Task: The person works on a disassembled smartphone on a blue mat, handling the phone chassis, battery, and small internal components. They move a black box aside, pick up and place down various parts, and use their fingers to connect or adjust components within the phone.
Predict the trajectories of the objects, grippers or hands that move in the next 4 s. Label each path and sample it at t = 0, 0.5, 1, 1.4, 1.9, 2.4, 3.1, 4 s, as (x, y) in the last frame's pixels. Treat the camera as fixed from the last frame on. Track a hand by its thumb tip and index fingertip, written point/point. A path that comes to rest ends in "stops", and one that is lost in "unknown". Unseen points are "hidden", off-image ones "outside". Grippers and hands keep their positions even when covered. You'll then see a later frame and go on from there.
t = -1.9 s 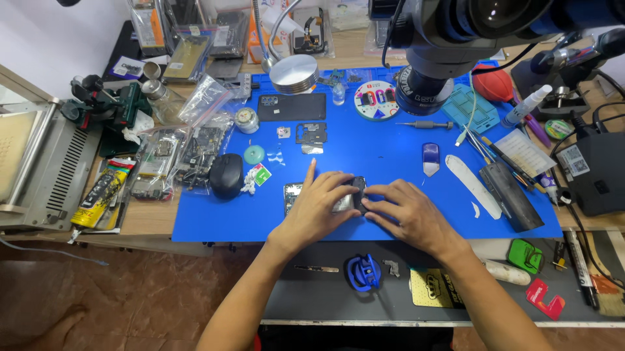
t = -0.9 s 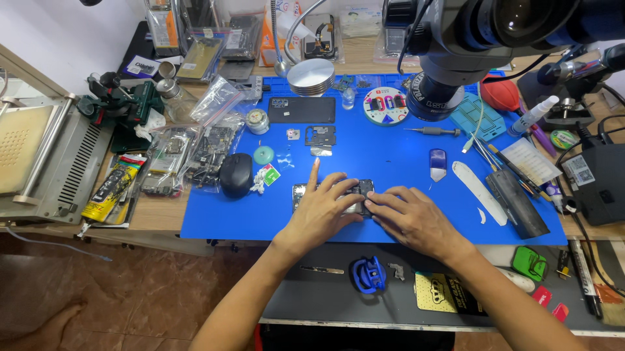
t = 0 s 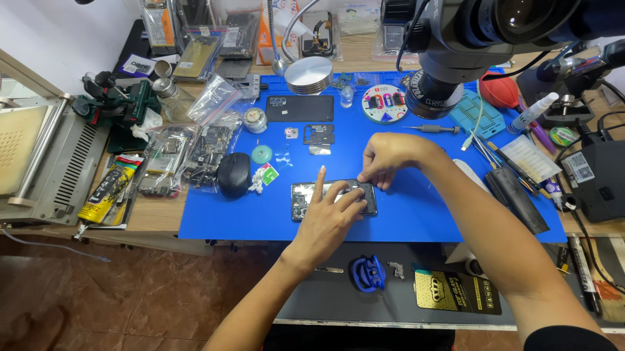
left hand: (362, 214)/(364, 203) (363, 215)/(366, 204) (357, 215)/(364, 209) (359, 233)/(365, 213) (374, 220)/(364, 212) (377, 215)/(364, 212) (251, 195)/(248, 182) (264, 187)/(275, 185)
right hand: (360, 182)/(368, 180) (362, 180)/(369, 183) (368, 178)/(369, 179) (366, 179)/(368, 181) (370, 180)/(369, 180) (369, 180)/(369, 179) (366, 203)/(365, 178) (367, 208)/(365, 181)

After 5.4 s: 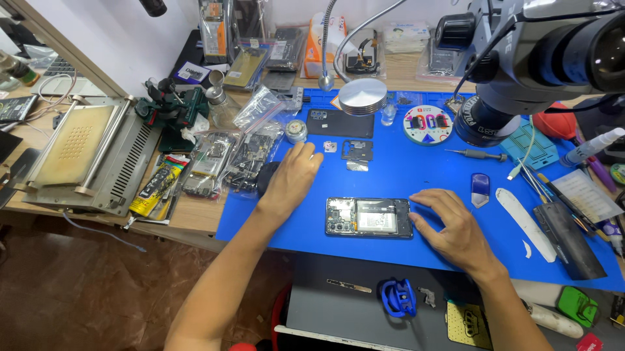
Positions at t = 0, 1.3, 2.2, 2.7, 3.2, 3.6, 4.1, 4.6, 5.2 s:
bunch of green and white sticker scraps: hidden (307, 174) (400, 152) stops
left hand: (310, 161)/(316, 161) (298, 184)/(302, 179) (397, 153)/(403, 140) (392, 145)/(395, 138) (341, 190)/(350, 181) (332, 192)/(342, 185) (316, 197)/(322, 184) (357, 156)/(363, 141) (368, 151)/(367, 144)
right hand: (412, 216)/(412, 201) (420, 210)/(418, 202) (450, 193)/(449, 186) (442, 184)/(448, 185) (540, 241)/(540, 240) (531, 244)/(532, 243) (438, 219)/(441, 214) (417, 206)/(420, 194) (419, 205)/(420, 194)

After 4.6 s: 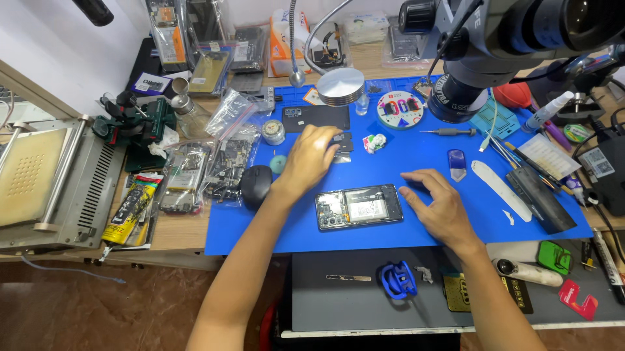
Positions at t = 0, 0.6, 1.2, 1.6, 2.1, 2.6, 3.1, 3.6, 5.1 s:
black motherboard cover plate: (341, 142) (342, 143) (335, 201) (333, 206) stops
left hand: (336, 149)/(340, 134) (346, 143)/(345, 136) (322, 192)/(316, 172) (308, 221)/(306, 189) (309, 216)/(318, 205) (309, 218)/(322, 204) (306, 220)/(321, 206) (306, 217)/(315, 215) (324, 214)/(333, 196)
right hand: (402, 189)/(403, 177) (403, 189)/(403, 177) (343, 222)/(338, 191) (342, 223)/(337, 192) (339, 226)/(333, 195) (339, 226)/(334, 197) (341, 227)/(338, 203) (354, 218)/(348, 211) (345, 208)/(344, 197)

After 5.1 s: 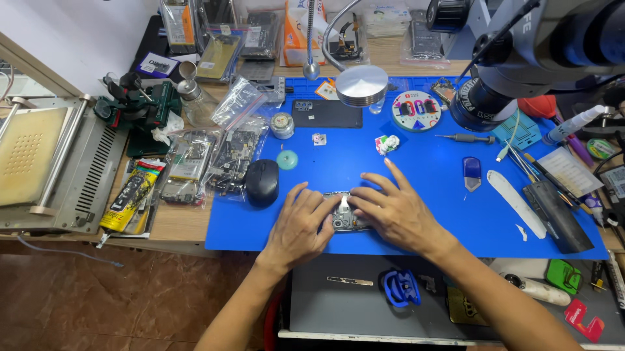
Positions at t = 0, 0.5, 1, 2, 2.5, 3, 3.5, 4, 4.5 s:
gray precision screwdriver: (467, 138) (467, 138) (467, 138) (467, 138) (467, 138) (467, 138) (459, 135) (407, 206) (382, 213)
left hand: (330, 215)/(341, 197) (332, 217)/(341, 200) (331, 215)/(341, 200) (330, 214)/(340, 197) (339, 211)/(341, 191) (313, 148)/(311, 146) (314, 146)/(313, 146) (364, 200)/(363, 189) (347, 206)/(345, 192)
right hand: (353, 211)/(352, 200) (349, 206)/(349, 198) (356, 235)/(350, 224) (350, 205)/(349, 198) (352, 200)/(350, 191) (431, 183)/(424, 176) (460, 140)/(462, 129) (417, 214)/(408, 199) (383, 220)/(377, 204)

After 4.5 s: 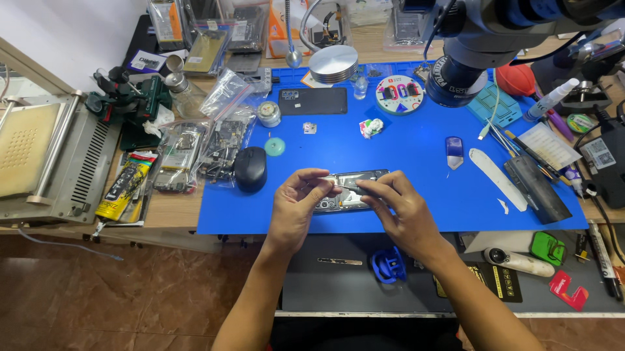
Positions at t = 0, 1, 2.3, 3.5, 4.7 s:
gray precision screwdriver: (363, 190) (348, 176) (329, 166) (332, 167) (336, 158)
left hand: (330, 185)/(328, 172) (329, 184)/(326, 168) (315, 181)/(319, 156) (292, 163)/(297, 148) (297, 134)/(296, 135)
right hand: (364, 197)/(358, 181) (347, 178)/(346, 167) (337, 166)/(339, 157) (326, 171)/(324, 152) (327, 166)/(325, 146)

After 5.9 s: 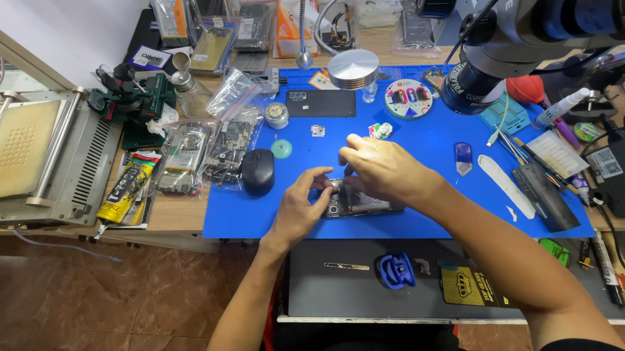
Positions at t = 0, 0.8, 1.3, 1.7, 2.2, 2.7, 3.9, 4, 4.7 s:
gray precision screwdriver: (350, 170) (363, 163) (368, 188) (372, 190) (373, 191) (372, 194) (365, 187) (364, 187) (337, 187)
left hand: (330, 190)/(332, 170) (332, 192)/(332, 175) (334, 185)/(326, 175) (335, 185)/(327, 178) (330, 183)/(324, 176) (332, 184)/(325, 178) (320, 192)/(338, 190) (319, 189)/(336, 187) (314, 192)/(329, 183)
right hand: (346, 174)/(356, 166) (353, 171)/(357, 160) (368, 195)/(369, 184) (374, 198)/(376, 186) (377, 202)/(378, 189) (373, 204)/(375, 191) (360, 199)/(360, 197) (359, 199)/(361, 197) (352, 205)/(325, 185)

